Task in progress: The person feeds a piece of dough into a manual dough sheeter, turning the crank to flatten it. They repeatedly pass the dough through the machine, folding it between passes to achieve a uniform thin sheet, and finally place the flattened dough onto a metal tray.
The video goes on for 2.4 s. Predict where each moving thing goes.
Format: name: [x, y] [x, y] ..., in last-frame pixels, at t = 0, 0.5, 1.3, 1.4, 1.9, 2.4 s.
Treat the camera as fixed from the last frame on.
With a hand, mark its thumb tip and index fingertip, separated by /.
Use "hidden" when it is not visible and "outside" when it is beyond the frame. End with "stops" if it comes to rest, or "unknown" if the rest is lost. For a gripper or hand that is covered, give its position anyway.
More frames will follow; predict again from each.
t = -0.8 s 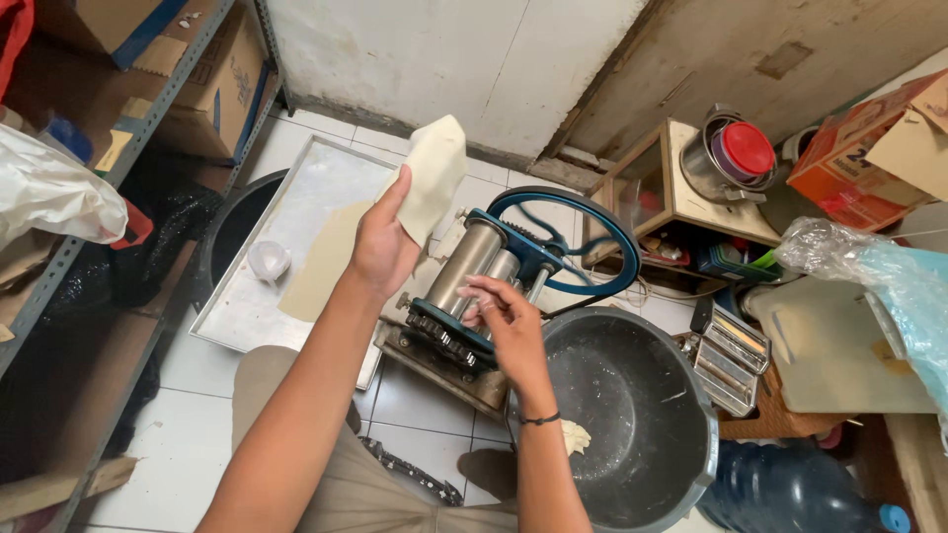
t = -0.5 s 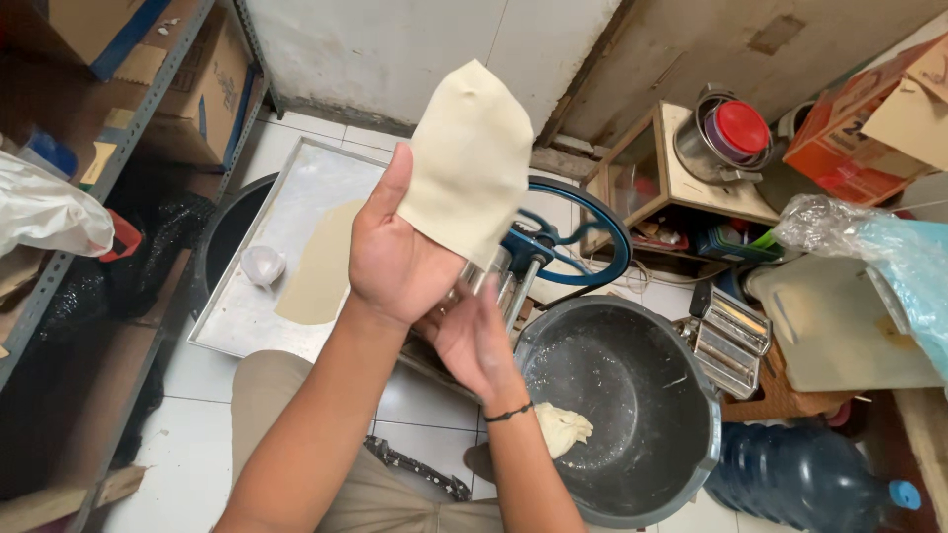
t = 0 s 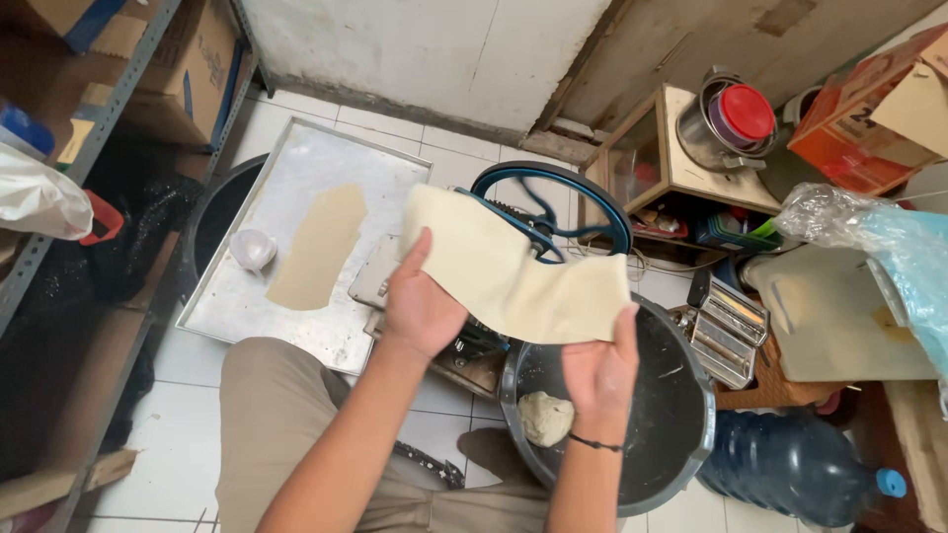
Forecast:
long pale dough sheet: [515, 278] [588, 313] [593, 300] [592, 300] [573, 290] [555, 295]
left hand: [429, 229]/[465, 215] [498, 269]/[526, 263] [538, 312]/[554, 341] [518, 300]/[541, 332] [396, 242]/[410, 246] [425, 262]/[426, 265]
right hand: [631, 300]/[606, 270] [696, 329]/[675, 292] [747, 331]/[726, 294] [748, 327]/[728, 290] [725, 317]/[705, 280] [683, 319]/[667, 284]

